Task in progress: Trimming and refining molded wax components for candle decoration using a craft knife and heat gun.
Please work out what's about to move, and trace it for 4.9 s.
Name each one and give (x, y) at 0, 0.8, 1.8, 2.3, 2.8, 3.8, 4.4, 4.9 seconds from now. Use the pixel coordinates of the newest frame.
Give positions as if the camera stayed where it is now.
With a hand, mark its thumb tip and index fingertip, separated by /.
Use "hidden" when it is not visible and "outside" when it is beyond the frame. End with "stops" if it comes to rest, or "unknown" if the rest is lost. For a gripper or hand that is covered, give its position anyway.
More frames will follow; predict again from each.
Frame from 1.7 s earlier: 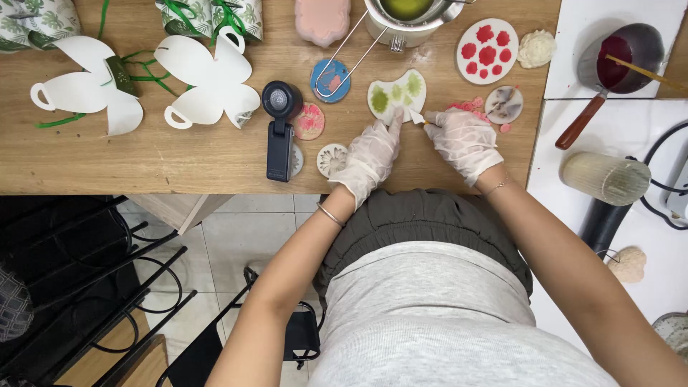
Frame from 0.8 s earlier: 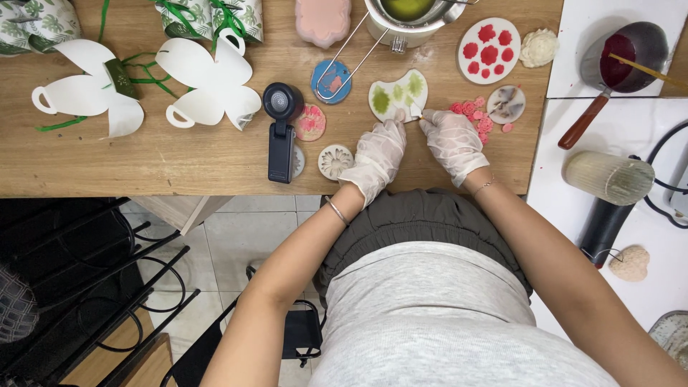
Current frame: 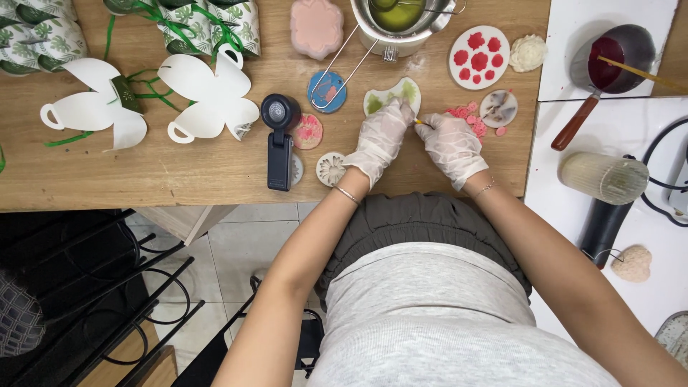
yellow-handled craft knife: (420, 123) (459, 70) (410, 115) (410, 114) (410, 112) (418, 125) (426, 53) (428, 40)
left hand: (402, 121)/(404, 113) (393, 7)/outside (358, 164)/(364, 150) (363, 168)/(368, 155) (364, 171)/(369, 157) (411, 156)/(398, 111) (378, 10)/outside (376, 6)/(399, 1)
right hand: (417, 127)/(420, 124) (459, 80)/(459, 56) (415, 122)/(419, 116) (415, 122)/(413, 115) (415, 119)/(415, 115) (418, 134)/(419, 117) (428, 63)/(427, 38) (428, 46)/(427, 32)

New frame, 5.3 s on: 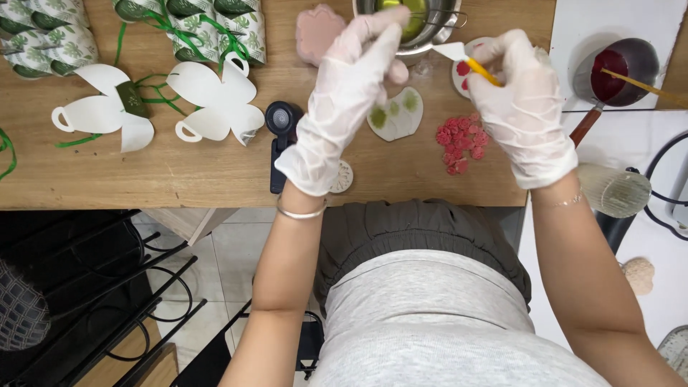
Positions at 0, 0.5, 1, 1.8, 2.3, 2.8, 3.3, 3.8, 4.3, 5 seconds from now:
white silicone mold with green wax leaves: (396, 115) (400, 103) (400, 112) (397, 114) (399, 115) (403, 121) (419, 138) (427, 144) (417, 147) (292, 186)
yellow-handled craft knife: (482, 71) (443, 136) (447, 133) (434, 117) (434, 122) (441, 123) (461, 138) (467, 138) (460, 139) (402, 110)
left hand: (388, 31)/(398, 18) (404, 129)/(397, 101) (355, 112)/(367, 92) (376, 107)/(383, 88) (380, 111)/(383, 93) (389, 95)/(379, 94) (403, 106)/(416, 107) (405, 106)/(420, 100) (394, 109)/(420, 109) (227, 168)/(295, 150)
right hand: (471, 72)/(482, 53) (442, 144)/(441, 132) (436, 140)/(434, 132) (422, 122)/(421, 124) (420, 116)/(419, 113) (424, 119)/(422, 118) (445, 118)/(440, 124) (457, 119)/(448, 121) (445, 121)/(437, 123) (339, 151)/(344, 127)

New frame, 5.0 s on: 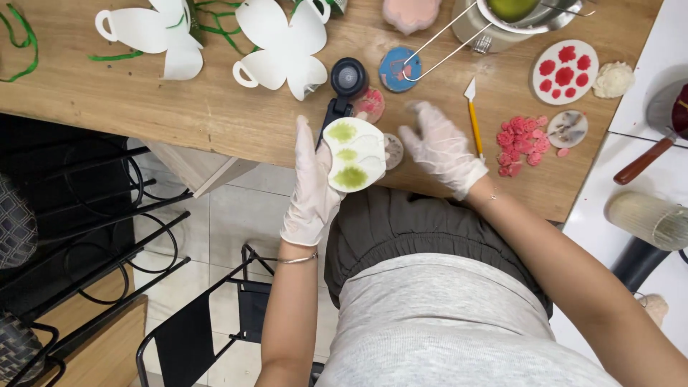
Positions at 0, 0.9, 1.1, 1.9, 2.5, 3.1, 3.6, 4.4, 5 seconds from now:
white silicone mold with green wax leaves: (354, 155) (340, 156) (405, 146) (482, 150) (480, 149) (479, 148) (484, 148) (478, 150) (480, 154)
dark navy handheld fan: (344, 95) (403, 110) (473, 128) (549, 150) (544, 147) (545, 144) (547, 145) (541, 148) (549, 153)
left hand: (294, 121)/(363, 118) (300, 121)/(323, 110) (383, 103)/(398, 99) (483, 104)/(501, 122) (478, 103)/(495, 116) (479, 102)/(498, 119) (483, 102)/(500, 116) (480, 105)/(497, 124) (477, 105)/(495, 120)
right hand: (401, 129)/(411, 106) (384, 142)/(394, 87) (446, 149)/(465, 106) (516, 164)/(554, 120) (515, 162)/(543, 127) (514, 161)/(545, 127) (518, 161)/(549, 124) (513, 165)/(543, 129) (522, 168)/(545, 136)

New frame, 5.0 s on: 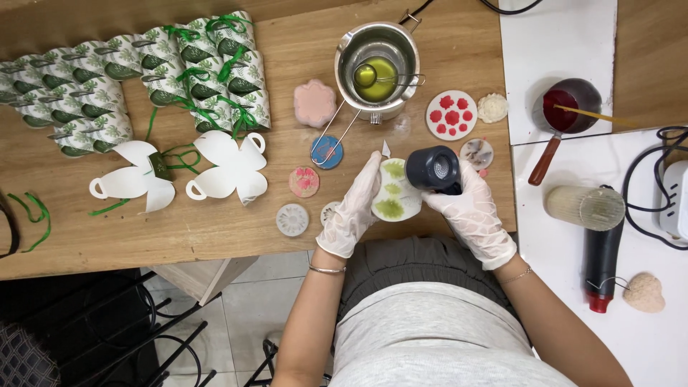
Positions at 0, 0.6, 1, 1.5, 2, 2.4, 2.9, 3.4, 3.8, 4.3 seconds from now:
white silicone mold with green wax leaves: (396, 190) (394, 188) (393, 188) (395, 188) (394, 186) (396, 186) (425, 192) (454, 204) (448, 204) (438, 197)
dark navy handheld fan: (436, 174) (436, 171) (442, 170) (442, 171) (437, 171) (438, 170) (481, 184) (514, 190) (510, 183) (543, 175)
left hand: (376, 155)/(397, 161) (371, 156)/(389, 153) (382, 156)/(399, 160) (390, 162)/(399, 159) (367, 156)/(387, 153) (373, 154)/(393, 159) (414, 158)/(435, 175) (450, 171)/(460, 190) (444, 174)/(442, 196) (434, 153)/(431, 172)
right hand: (421, 192)/(429, 162) (423, 189)/(427, 162) (430, 186)/(430, 165) (429, 184)/(430, 162) (422, 187)/(426, 160) (425, 189)/(429, 164) (464, 201)/(491, 163) (494, 206)/(512, 178) (493, 199)/(513, 173) (482, 199)/(492, 174)

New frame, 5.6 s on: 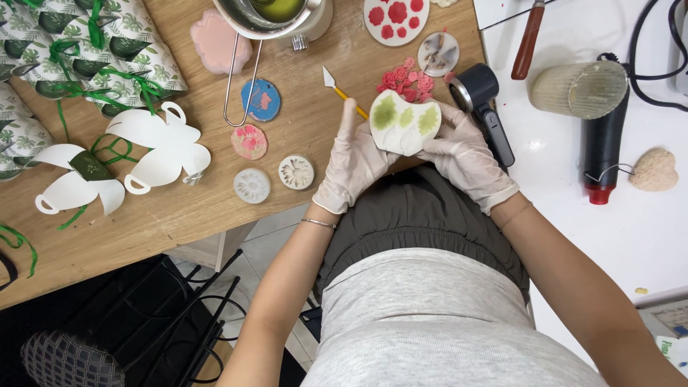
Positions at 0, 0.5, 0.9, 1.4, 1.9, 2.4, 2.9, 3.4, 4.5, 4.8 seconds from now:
white silicone mold with green wax leaves: (404, 123) (405, 121) (410, 118) (409, 116) (407, 115) (407, 116) (406, 116) (409, 115) (409, 106) (412, 108)
left hand: (346, 102)/(399, 103) (414, 147)/(398, 104) (418, 147)/(402, 107) (418, 149)/(402, 106) (417, 147)/(401, 105) (417, 145)/(401, 104) (415, 146)/(398, 103) (417, 143)/(401, 102) (421, 134)/(403, 95) (416, 117)/(406, 97)
right hand: (428, 142)/(427, 104) (431, 136)/(453, 94) (425, 145)/(438, 106) (425, 146)/(434, 109) (420, 145)/(430, 109) (419, 144)/(432, 110) (417, 145)/(429, 107) (423, 142)/(434, 105) (440, 129)/(429, 124) (443, 129)/(429, 123)

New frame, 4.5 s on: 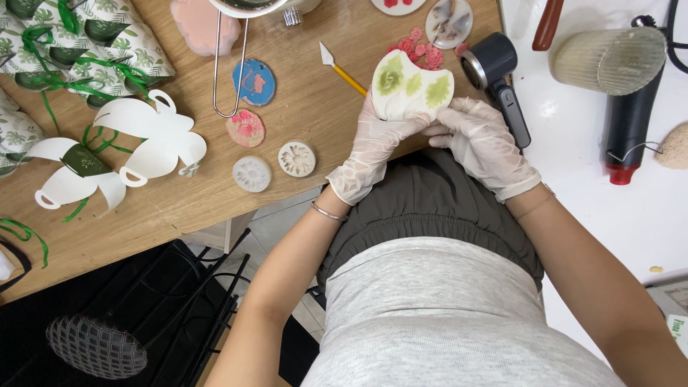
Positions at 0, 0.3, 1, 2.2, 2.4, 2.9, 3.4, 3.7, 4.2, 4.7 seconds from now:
left hand: (425, 118)/(405, 75) (419, 99)/(409, 77) (419, 98)/(406, 77) (418, 104)/(400, 82) (421, 105)/(402, 83) stops
right hand: (446, 112)/(435, 106) (449, 112)/(434, 105) (449, 111)/(431, 101) (428, 118)/(445, 73) (428, 117)/(446, 75) (429, 116)/(445, 82) (427, 121)/(441, 82) (435, 115)/(442, 82) (428, 120)/(438, 86) (433, 118)/(436, 89)

